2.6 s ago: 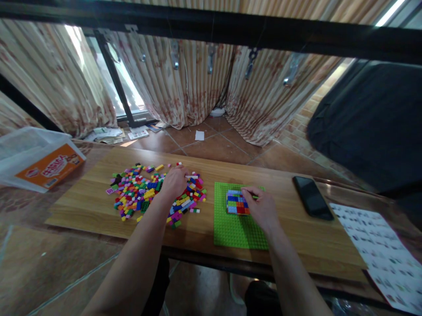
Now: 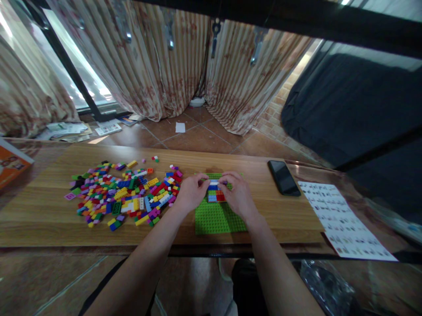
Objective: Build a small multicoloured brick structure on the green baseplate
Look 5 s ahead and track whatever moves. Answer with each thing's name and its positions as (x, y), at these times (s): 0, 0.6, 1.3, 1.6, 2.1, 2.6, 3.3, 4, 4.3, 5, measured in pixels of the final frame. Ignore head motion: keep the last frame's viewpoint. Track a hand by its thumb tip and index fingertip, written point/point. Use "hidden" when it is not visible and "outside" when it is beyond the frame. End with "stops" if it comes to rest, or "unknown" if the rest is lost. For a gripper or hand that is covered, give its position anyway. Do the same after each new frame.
left hand: (209, 181)/(211, 182) (209, 181)/(213, 187) (208, 179)/(211, 186) (184, 168)/(189, 171) (164, 200)/(165, 203) (167, 201)/(167, 202) (171, 193)/(169, 195) (121, 195)/(123, 190) (116, 201)/(124, 195) (144, 188)/(147, 189)
right hand: (220, 184)/(217, 185) (220, 180)/(218, 181) (223, 177)/(220, 181) (235, 172)/(229, 175) (230, 173)/(226, 177) (229, 173)/(225, 177) (228, 174)/(224, 179) stops

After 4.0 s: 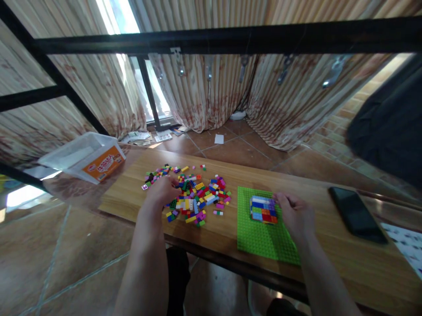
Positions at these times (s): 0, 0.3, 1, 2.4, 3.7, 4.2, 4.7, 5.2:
green brick: hidden hidden hidden (178, 216) (220, 212) (284, 199) (275, 207) (271, 205)
left hand: (178, 192)/(178, 188) (174, 196)/(179, 193) (197, 190)/(197, 191) (185, 219)/(177, 209) (223, 208)/(216, 196) (280, 197)/(284, 196) (255, 194)/(254, 197) (257, 201)/(252, 190)
right hand: (278, 194)/(271, 197) (277, 195)/(271, 198) (277, 194)/(272, 198) (277, 195)/(270, 197) (296, 198)/(284, 201) (290, 206)/(282, 196) (279, 212)/(274, 207) (277, 209)/(272, 205)

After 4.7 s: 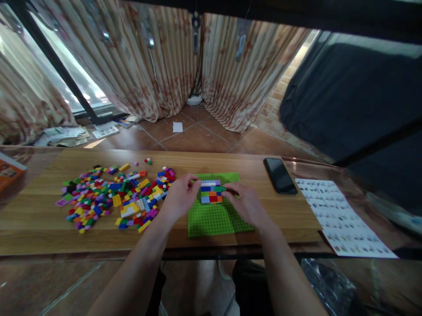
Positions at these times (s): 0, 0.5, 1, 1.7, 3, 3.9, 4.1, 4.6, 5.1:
left hand: (200, 181)/(200, 184) (205, 187)/(201, 177) (207, 187)/(204, 179) (208, 182)/(207, 180) (206, 180)/(206, 178) (119, 163)/(123, 159) (81, 168)/(81, 164) (62, 168)/(59, 168) (58, 169)/(56, 167)
right hand: (223, 193)/(220, 189) (222, 190)/(219, 187) (221, 189)/(219, 186) (221, 183)/(219, 186) (226, 180)/(222, 189) (155, 209)/(151, 211) (128, 234)/(128, 226) (106, 227)/(104, 216) (108, 222)/(108, 213)

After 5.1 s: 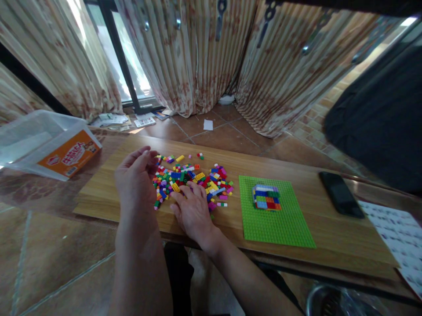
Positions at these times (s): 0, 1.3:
yellow brick: (175, 186) (255, 187)
left hand: (153, 152)/(151, 149) (258, 185)/(259, 189)
right hand: (173, 205)/(171, 197) (276, 184)/(267, 183)

